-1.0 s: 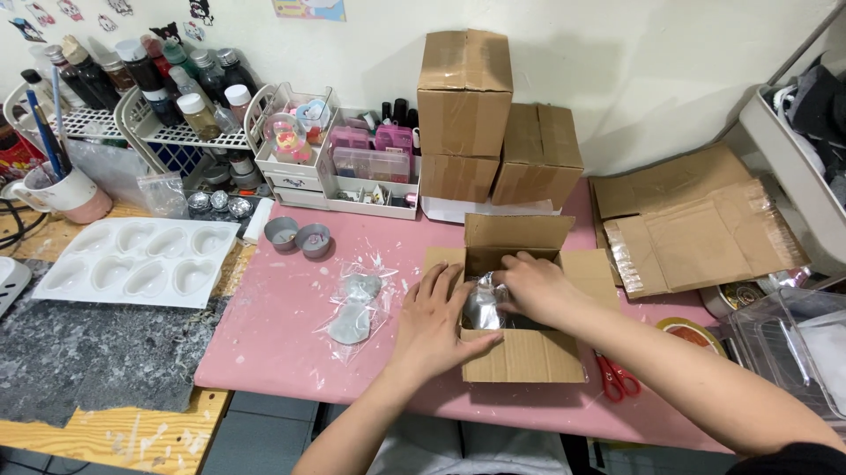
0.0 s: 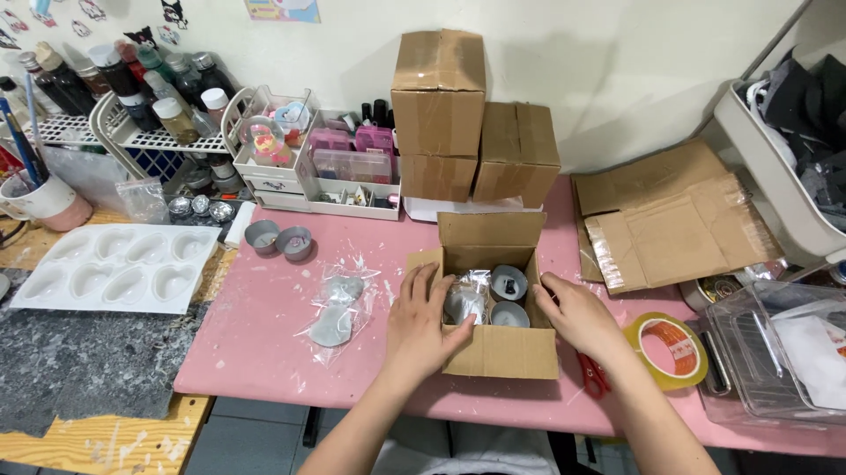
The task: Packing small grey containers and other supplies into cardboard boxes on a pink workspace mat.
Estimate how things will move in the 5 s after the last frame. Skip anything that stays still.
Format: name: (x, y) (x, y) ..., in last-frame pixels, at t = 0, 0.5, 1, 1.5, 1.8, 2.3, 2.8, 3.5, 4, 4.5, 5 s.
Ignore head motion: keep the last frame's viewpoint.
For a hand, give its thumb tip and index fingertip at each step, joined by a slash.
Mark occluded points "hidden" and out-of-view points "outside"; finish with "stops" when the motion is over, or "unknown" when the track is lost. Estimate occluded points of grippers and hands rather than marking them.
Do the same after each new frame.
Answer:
left hand: (471, 320)/(448, 277) (446, 308)/(377, 271) (446, 305)/(443, 302) (439, 301)/(443, 300) (437, 301)/(446, 302) (433, 344)/(466, 283) (465, 320)/(471, 299) (467, 302)/(428, 223) (472, 304)/(474, 270) (473, 300)/(478, 284) (481, 318)/(478, 294)
right hand: (535, 289)/(545, 293) (544, 288)/(560, 277) (550, 288)/(567, 261) (550, 288)/(561, 260) (547, 289)/(560, 261) (592, 305)/(578, 249) (562, 355)/(511, 300) (521, 290)/(575, 212) (521, 288)/(513, 282) (519, 300)/(514, 295) (485, 329)/(488, 294)

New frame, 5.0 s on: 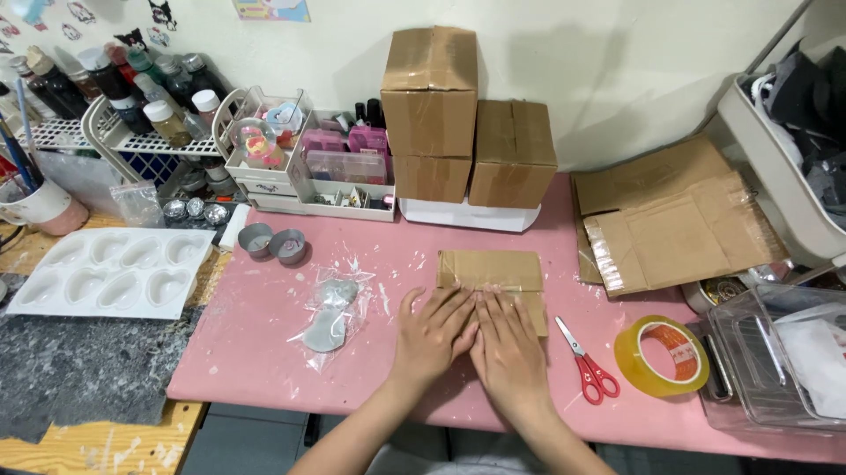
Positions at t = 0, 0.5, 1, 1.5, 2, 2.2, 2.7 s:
left hand: (474, 325)/(471, 300) (475, 329)/(470, 298) (478, 329)/(470, 286) (491, 333)/(472, 286) (481, 321)/(474, 286) (468, 298)/(463, 292) (445, 274)/(439, 254)
right hand: (478, 336)/(481, 300) (517, 333)/(519, 302) (521, 320)/(521, 292) (510, 326)/(520, 290) (526, 309)/(526, 287) (531, 288)/(535, 281) (534, 284)/(534, 249)

